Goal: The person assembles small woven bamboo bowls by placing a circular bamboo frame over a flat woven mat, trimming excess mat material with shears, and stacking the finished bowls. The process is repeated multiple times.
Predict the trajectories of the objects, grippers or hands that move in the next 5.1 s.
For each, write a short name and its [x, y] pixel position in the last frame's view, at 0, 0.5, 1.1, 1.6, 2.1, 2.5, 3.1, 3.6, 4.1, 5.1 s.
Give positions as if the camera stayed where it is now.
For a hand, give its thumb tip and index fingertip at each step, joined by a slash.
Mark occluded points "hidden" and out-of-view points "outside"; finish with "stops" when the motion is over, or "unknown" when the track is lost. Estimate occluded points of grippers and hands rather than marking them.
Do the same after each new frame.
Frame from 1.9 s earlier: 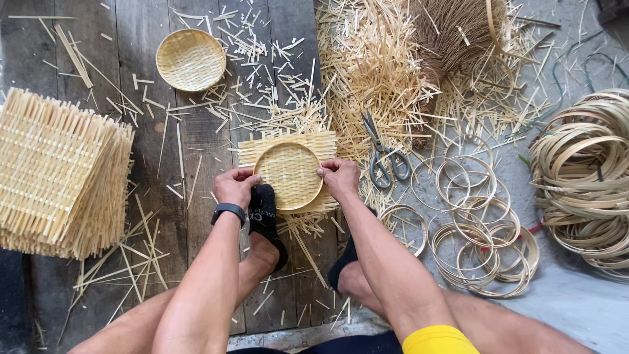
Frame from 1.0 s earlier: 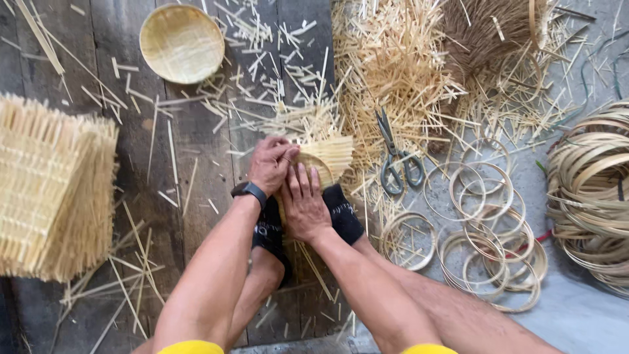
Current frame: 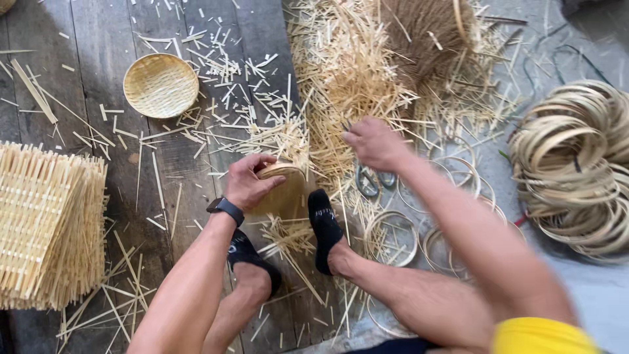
metal shears: [371, 175] [372, 165] [360, 189] [346, 184] [344, 180] [340, 181] [331, 179] [335, 182] [338, 179] [339, 177]
round wooden mold with block handle: [283, 193] [281, 196] [293, 191] [297, 194] [285, 195] [289, 195] [295, 198] [291, 198] [290, 197] [285, 200]
woven bamboo mat (bowl body): [283, 169] [283, 193] [294, 190] [296, 192] [286, 194] [288, 195] [293, 197] [290, 196] [290, 196] hidden
bamboo rim hoop: [282, 182] [282, 195] [293, 192] [296, 195] [285, 195] [289, 195] [295, 198] [291, 198] [290, 197] [285, 200]
left hand: [280, 180]/[273, 164] [290, 219]/[266, 202] [309, 209]/[294, 170] [305, 222]/[291, 174] [307, 204]/[273, 176] [301, 211]/[281, 176] [296, 222]/[310, 186] [301, 221]/[287, 177] [305, 220]/[282, 178] [310, 220]/[295, 185]
right hand: [348, 139]/[353, 144] [377, 189]/[390, 173] [362, 201]/[374, 191] [360, 183]/[364, 181] [356, 188]/[367, 177] [349, 186]/[357, 180] [348, 183]/[352, 176] [350, 182]/[355, 177] [355, 182]/[361, 179] [349, 186]/[359, 175]

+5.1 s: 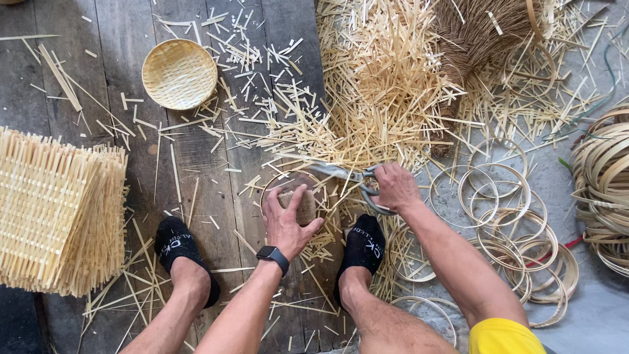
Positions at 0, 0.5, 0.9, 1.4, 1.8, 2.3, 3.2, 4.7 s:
metal shears: [356, 177] [361, 177] [356, 187] [389, 166] stops
round wooden mold with block handle: [293, 201] [297, 203] [307, 204] [312, 212] [321, 210] [314, 212] [326, 203] [336, 225]
woven bamboo mat (bowl body): hidden hidden hidden hidden hidden hidden [316, 197] [165, 68]
bamboo rim hoop: [293, 201] [297, 203] [307, 204] [313, 210] [322, 208] [315, 212] [317, 197] [166, 68]
left hand: [319, 224]/[304, 186] [307, 237]/[315, 200] [305, 242]/[323, 210] [304, 179]/[299, 177] [316, 175]/[310, 172] [285, 210]/[282, 209] [298, 225]/[294, 209] [192, 113]/[200, 102]
right hand: [367, 187]/[379, 176] [377, 185]/[385, 186] [377, 190]/[382, 191] [363, 193]/[368, 182] [342, 195]/[345, 196] [341, 207]/[342, 207] [335, 211]/[345, 191] [353, 234]/[345, 217]

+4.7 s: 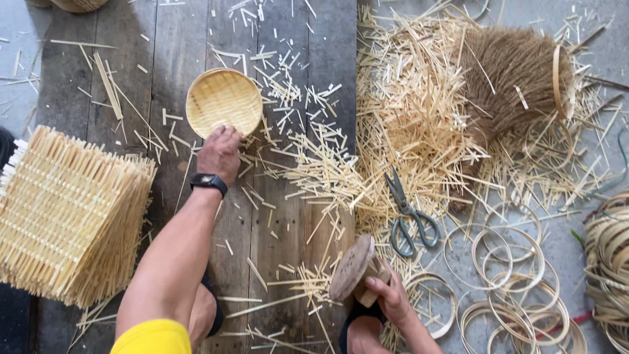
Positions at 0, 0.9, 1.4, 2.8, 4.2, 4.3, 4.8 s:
round wooden mold with block handle: [358, 270] [331, 258] [298, 256] [298, 256] hidden hidden hidden
woven bamboo mat (bowl body): [224, 104] [217, 91] stops
bamboo rim hoop: [224, 104] [217, 92] stops
woven bamboo mat (bowl body): [63, 208] [63, 208] [67, 209] [195, 145] [320, 231] stops
bamboo rim hoop: hidden hidden hidden hidden [480, 245] [495, 243] [440, 288]
left hand: [231, 141]/[240, 133] [307, 225]/[313, 226] [131, 219]/[62, 190] [177, 238]/[187, 218] [251, 217]/[213, 200] [256, 211]/[221, 193] [376, 256]/[391, 271]
right hand: [372, 281]/[363, 261] [366, 254]/[338, 240] [357, 257]/[347, 257] [366, 244]/[345, 241] [472, 269]/[475, 270] [481, 271]/[483, 267] [526, 335]/[618, 262]

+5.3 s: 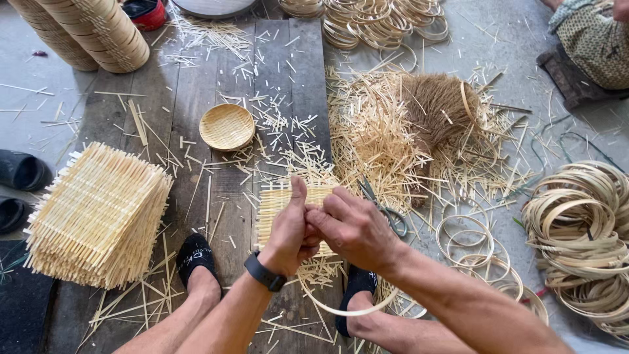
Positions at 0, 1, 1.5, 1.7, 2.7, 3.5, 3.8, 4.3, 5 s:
woven bamboo mat (bowl body): [293, 218] [293, 218] [293, 218] [293, 218] [293, 218] [294, 223] [308, 214] [304, 223] [312, 204]
bamboo rim hoop: [346, 264] [300, 225] [294, 220] [294, 224] [299, 226] [295, 228] [306, 223] [305, 230] [311, 209]
left hand: [290, 179]/[301, 223] [266, 188]/[261, 204] [254, 193]/[256, 199] [266, 217]/[262, 215] [271, 226]/[267, 220] [271, 216]/[268, 212] [295, 201]/[296, 197] [296, 198]/[297, 200] [300, 226]/[301, 213]
right hand: [311, 219]/[315, 216] [335, 180]/[342, 206] [328, 205]/[326, 204] [323, 218]/[325, 213] [327, 218]/[329, 215] [302, 244]/[303, 204] [287, 236]/[283, 209] [304, 193]/[305, 204] [407, 213]/[416, 214]

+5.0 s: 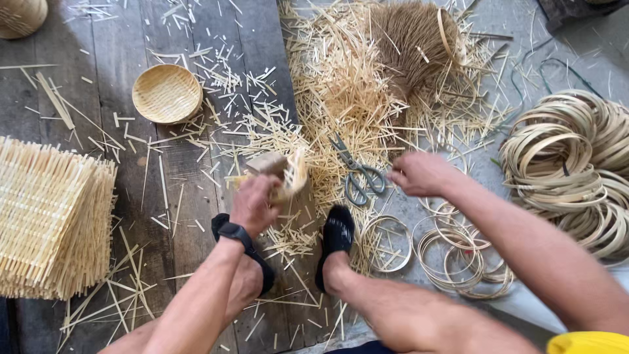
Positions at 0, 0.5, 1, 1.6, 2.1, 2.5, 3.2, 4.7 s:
metal shears: [356, 170] [358, 181] [354, 199] [336, 192] [328, 191] [327, 191] [336, 192] [330, 195]
round wooden mold with block handle: [272, 172] [286, 198] [290, 199] [292, 203] [290, 200] [295, 202] [293, 202] [293, 206]
woven bamboo mat (bowl body): [285, 177] [291, 187] [295, 189] [292, 190] [290, 188] [294, 189] [294, 186] [296, 193]
bamboo rim hoop: [285, 180] [286, 198] [290, 199] [291, 202] [290, 200] [295, 202] [293, 201] [293, 206]
left hand: [275, 200]/[274, 187] [309, 220]/[278, 180] [278, 224]/[302, 182] [292, 224]/[290, 186] [305, 222]/[299, 185] [298, 227]/[308, 196] [297, 221]/[284, 183] [301, 231]/[297, 189]
right hand: [392, 177]/[402, 176] [367, 209]/[374, 194] [351, 213]/[365, 200] [347, 198]/[358, 190] [342, 201]/[351, 189] [344, 200]/[353, 189] [347, 197]/[359, 192] [346, 201]/[355, 195]

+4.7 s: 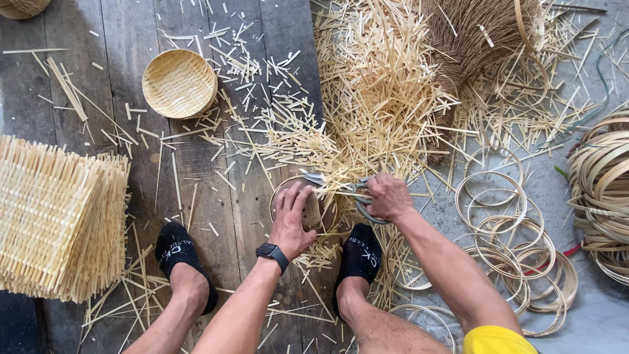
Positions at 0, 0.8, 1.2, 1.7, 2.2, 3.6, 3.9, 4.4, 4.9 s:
metal shears: [348, 188] [392, 181] stops
round wooden mold with block handle: [304, 206] [306, 211] [313, 217] [317, 216] [314, 216] [337, 220] [357, 215] [349, 228] [349, 235]
woven bamboo mat (bowl body): [304, 205] hidden hidden hidden hidden [286, 210] [278, 203] [250, 152] [170, 72]
bamboo rim hoop: [304, 206] [306, 210] [313, 214] [318, 215] [316, 216] [286, 210] [278, 203] [250, 152] [170, 72]
left hand: [312, 233]/[309, 188] [309, 208]/[288, 204] [305, 187]/[302, 182] [304, 184]/[302, 180] [290, 215]/[287, 212] [248, 195]/[261, 205] [253, 223]/[253, 217] [230, 183]/[246, 176] [184, 107]/[194, 103]
right hand: [366, 195]/[377, 189] [390, 190]/[411, 187] [336, 199]/[337, 193] [337, 200]/[343, 193] [343, 211]/[344, 212] [352, 230]/[342, 203] [370, 226]/[364, 203] [363, 239]/[357, 216] [363, 243]/[355, 220]

